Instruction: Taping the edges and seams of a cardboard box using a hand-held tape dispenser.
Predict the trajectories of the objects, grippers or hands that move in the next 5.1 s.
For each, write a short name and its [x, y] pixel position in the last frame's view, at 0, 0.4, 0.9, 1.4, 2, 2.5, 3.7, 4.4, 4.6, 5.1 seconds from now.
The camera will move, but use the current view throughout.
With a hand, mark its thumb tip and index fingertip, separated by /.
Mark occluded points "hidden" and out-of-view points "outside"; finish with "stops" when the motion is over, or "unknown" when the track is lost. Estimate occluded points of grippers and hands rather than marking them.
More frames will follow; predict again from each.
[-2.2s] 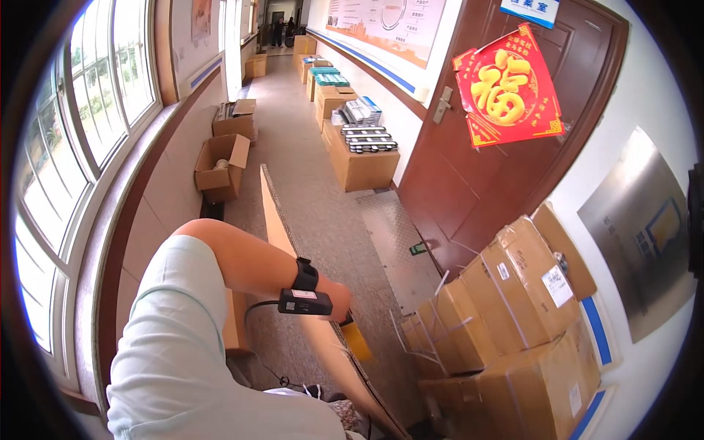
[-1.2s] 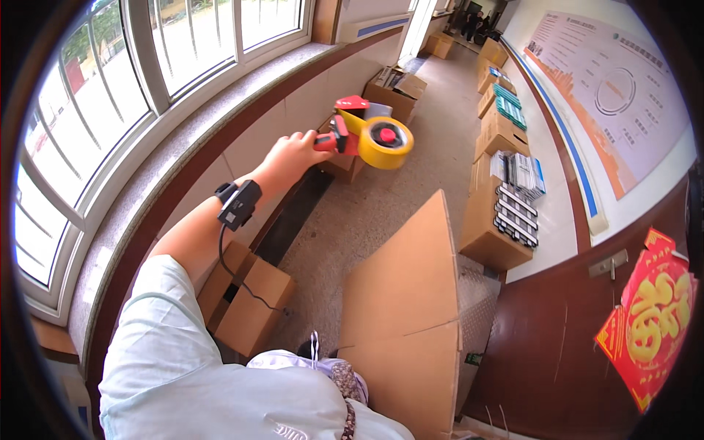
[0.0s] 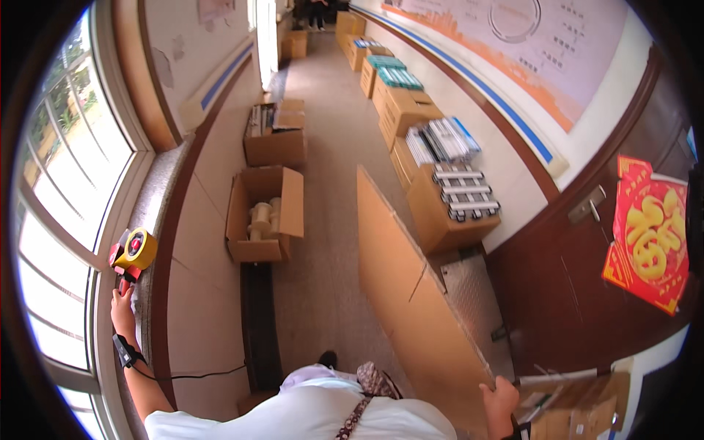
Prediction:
large plain brown cardboard box: [416, 302] [409, 312] [400, 328] [394, 328] [405, 323] [409, 324] [343, 280] [309, 276] [302, 291] [280, 310]
left hand: [125, 304]/[130, 288] [119, 304]/[123, 287] [129, 310]/[128, 293] [146, 321]/[141, 307] [383, 362]/[395, 356] [403, 372]/[411, 372] [234, 315]/[235, 313] [256, 330]/[230, 326] [266, 372]/[250, 365] [242, 400]/[230, 387]
right hand: [481, 389]/[498, 389] [447, 418]/[460, 422] [432, 425]/[450, 407] [439, 408]/[443, 396] [434, 414]/[437, 408] [429, 404]/[435, 409] [465, 296]/[465, 296] [399, 290]/[395, 292] [384, 332]/[388, 341] [356, 285]/[365, 267]

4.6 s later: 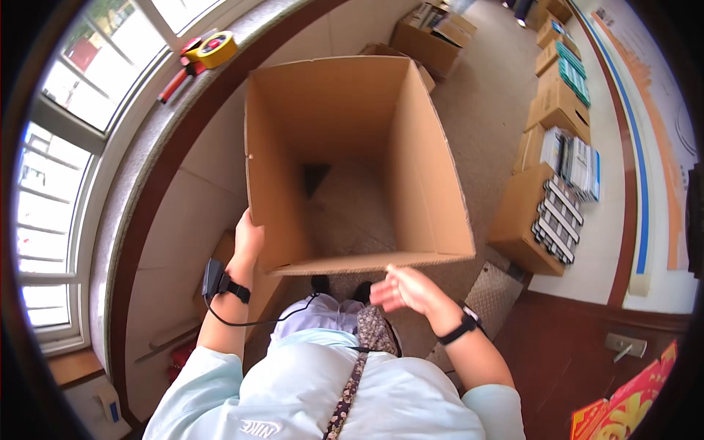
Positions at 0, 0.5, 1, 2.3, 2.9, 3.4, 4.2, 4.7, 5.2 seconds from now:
large plain brown cardboard box: [352, 170] [317, 172] [329, 188] [348, 175] [342, 167] [335, 189] [318, 184] [330, 185] [334, 187]
left hand: [259, 219]/[251, 203] [219, 229]/[218, 212] [241, 226]/[238, 203] [321, 199]/[316, 173] [352, 91]/[350, 65] [333, 190]/[330, 167] [309, 175]/[304, 157] [260, 210]/[248, 189] [330, 238]/[323, 218]
right hand: [391, 268]/[386, 279] [405, 204]/[427, 196] [401, 289]/[407, 282] [340, 271]/[351, 251] unknown

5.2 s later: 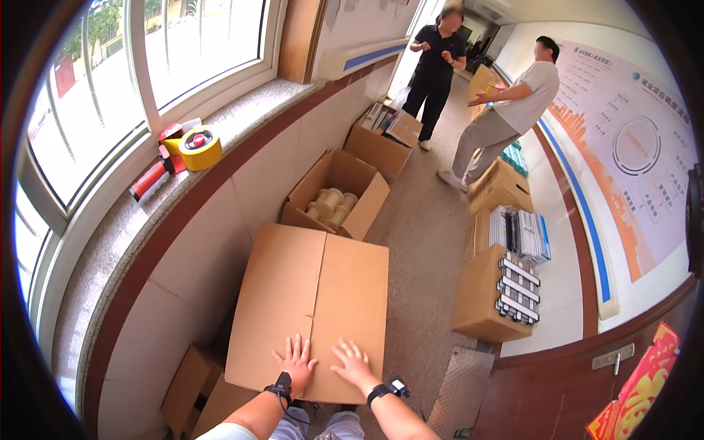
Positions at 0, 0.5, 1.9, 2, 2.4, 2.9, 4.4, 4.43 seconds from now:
red tape dispenser with yellow tape roll: [187, 153] [187, 153] [187, 153] [187, 153] [187, 153] [187, 153] [213, 201] [220, 202]
large plain brown cardboard box: [313, 310] [311, 314] [355, 314] [349, 312] [345, 313] [338, 294] [340, 308] [343, 308]
left hand: [317, 361]/[307, 341] [309, 379]/[290, 364] [278, 312]/[267, 293] [268, 296]/[258, 281] [268, 286]/[254, 274] [290, 282]/[273, 267] [198, 244]/[193, 226] [210, 254]/[207, 231]
right hand: [335, 367]/[337, 346] [380, 292]/[389, 282] [423, 351]/[435, 350] [412, 360]/[421, 360] [407, 326]/[428, 312] [369, 317]/[387, 301] [397, 316]/[426, 311] [400, 314]/[429, 311]

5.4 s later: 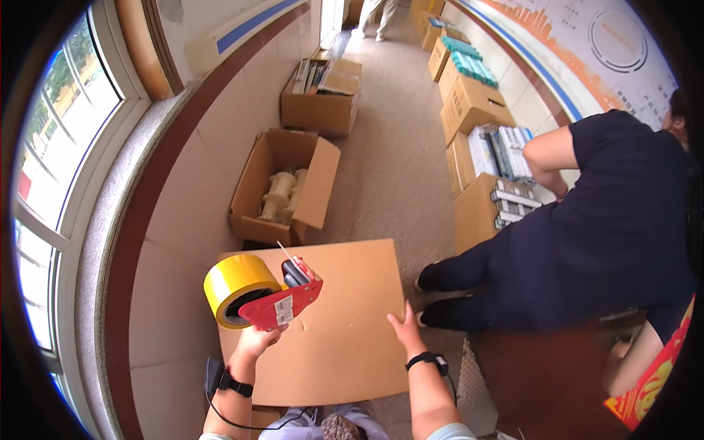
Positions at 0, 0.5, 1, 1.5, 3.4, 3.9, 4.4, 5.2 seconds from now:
red tape dispenser with yellow tape roll: [262, 294] [277, 281] [292, 245] [345, 267] [367, 332] [403, 336] [411, 319] [368, 329]
large plain brown cardboard box: [324, 324] [321, 328] [324, 327] [313, 327] [353, 296] stops
left hand: [284, 327]/[280, 323] [297, 316]/[291, 311] [313, 287]/[311, 284] [352, 307]/[353, 304] [350, 334]/[357, 322] [363, 335]/[364, 327] [374, 331]/[379, 321] [324, 335]/[326, 324]
right hand: [388, 316]/[407, 301] [389, 318]/[404, 308] [397, 317]/[412, 308] [397, 325]/[412, 314] [415, 300]/[408, 304] [447, 297]/[444, 306] [430, 302]/[427, 311] [409, 297]/[406, 301]

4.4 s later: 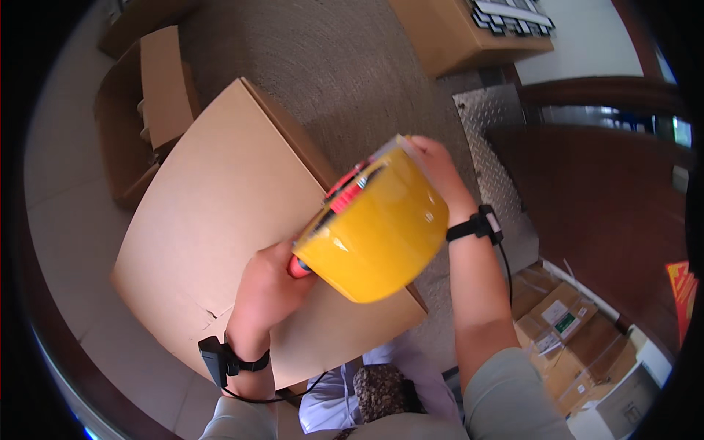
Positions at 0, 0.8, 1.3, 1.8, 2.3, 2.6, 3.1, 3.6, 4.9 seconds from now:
red tape dispenser with yellow tape roll: [368, 223] [304, 248] [256, 271] [214, 241] [272, 205] [279, 214] [347, 182] [283, 283] [257, 301]
large plain brown cardboard box: [259, 236] [259, 236] [259, 236] [259, 236] [259, 236] [259, 236] [261, 252] [289, 265] [283, 244]
left hand: [313, 269]/[312, 243] [254, 304]/[248, 282] [248, 303]/[241, 282] [242, 272]/[237, 253] [281, 257]/[280, 231] [268, 257]/[261, 237] [312, 240]/[304, 223] [281, 308]/[275, 289] [250, 315]/[245, 305]
right hand: [403, 141]/[405, 156] [368, 137]/[368, 144] [328, 182]/[335, 189] [329, 172]/[327, 162] [307, 178]/[296, 167] [314, 167]/[308, 159] [341, 242]/[373, 236] [392, 219]/[411, 219] [439, 252]/[447, 245]

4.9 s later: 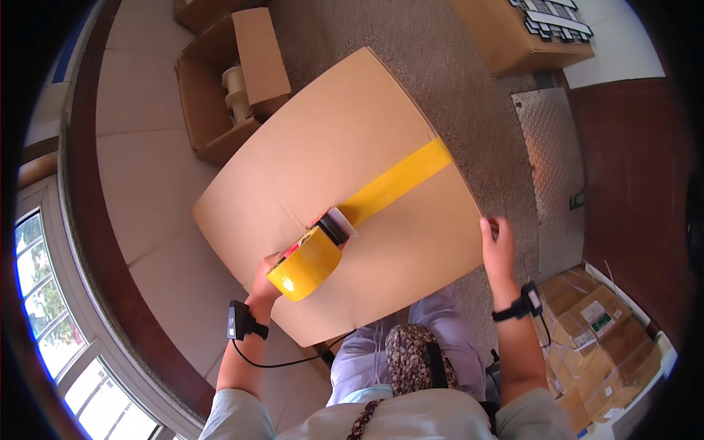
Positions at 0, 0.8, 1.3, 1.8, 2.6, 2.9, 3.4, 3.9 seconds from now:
red tape dispenser with yellow tape roll: [309, 256] [334, 196] [359, 169] [375, 169] [353, 230] [354, 223] [344, 234] [339, 280]
large plain brown cardboard box: [341, 201] [343, 159] [345, 144] [338, 160] [357, 185] [357, 196] stops
left hand: [300, 269]/[297, 260] [329, 230]/[324, 216] [358, 208]/[348, 201] [360, 219]/[350, 202] [341, 267]/[332, 252] [338, 267]/[333, 253] [337, 275]/[332, 265] [316, 304]/[307, 292]
right hand: [483, 222]/[491, 219] [493, 148]/[496, 153] [418, 116]/[426, 88] [410, 101]/[409, 74] [417, 90]/[415, 64] [385, 105]/[383, 74] [358, 127]/[354, 91] unknown

